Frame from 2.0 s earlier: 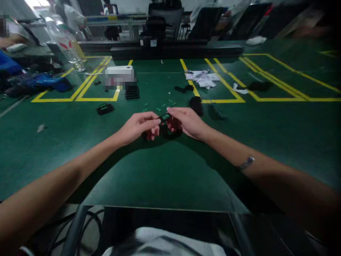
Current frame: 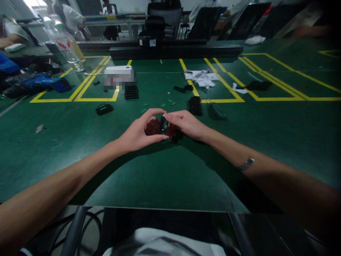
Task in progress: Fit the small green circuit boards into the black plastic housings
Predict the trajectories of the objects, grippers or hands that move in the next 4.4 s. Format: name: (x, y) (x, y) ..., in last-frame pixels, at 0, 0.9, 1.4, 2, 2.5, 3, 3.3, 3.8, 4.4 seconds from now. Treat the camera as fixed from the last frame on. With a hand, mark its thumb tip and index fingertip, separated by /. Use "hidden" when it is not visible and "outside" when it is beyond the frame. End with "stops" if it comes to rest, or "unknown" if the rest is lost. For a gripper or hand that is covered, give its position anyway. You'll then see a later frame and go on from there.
black plastic housing with green circuit board: (165, 126) (163, 122) (162, 117) (161, 119) (161, 119) (161, 117) (161, 117) (164, 127) (162, 126)
left hand: (167, 141)/(166, 114) (162, 131)/(167, 111) (159, 121)/(160, 115) (159, 122)/(164, 115) (159, 122)/(163, 114) (158, 119)/(162, 113) (163, 127)/(165, 112) (168, 143)/(169, 114) (166, 143)/(164, 118)
right hand: (163, 115)/(168, 131) (163, 122)/(163, 124) (163, 120)/(160, 122) (161, 122)/(159, 124) (161, 121)/(159, 124) (161, 121)/(159, 123) (164, 116)/(166, 122) (164, 124)/(169, 131) (156, 131)/(155, 131)

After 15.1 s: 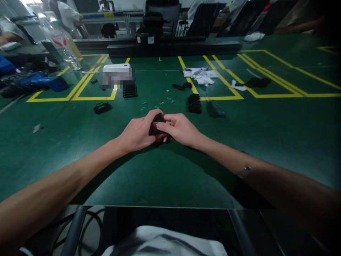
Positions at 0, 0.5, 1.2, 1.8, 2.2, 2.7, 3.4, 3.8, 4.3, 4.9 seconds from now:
left hand: (163, 135)/(162, 115) (164, 136)/(163, 115) (164, 136)/(165, 115) (164, 136)/(166, 115) (165, 135)/(166, 115) (165, 136)/(165, 116) (163, 135)/(163, 113) (163, 136)/(165, 107) (165, 137)/(165, 116) (167, 139)/(166, 116)

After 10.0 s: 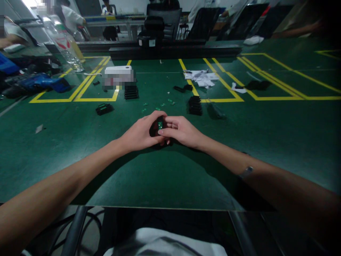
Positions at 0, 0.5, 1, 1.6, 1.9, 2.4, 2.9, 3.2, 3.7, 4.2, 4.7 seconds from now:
right hand: (158, 133)/(161, 132) (157, 131)/(162, 132) (157, 132)/(161, 132) (156, 131)/(160, 132) (155, 130)/(160, 133) (155, 129)/(159, 133) (156, 131)/(162, 135) (156, 128)/(158, 133) stops

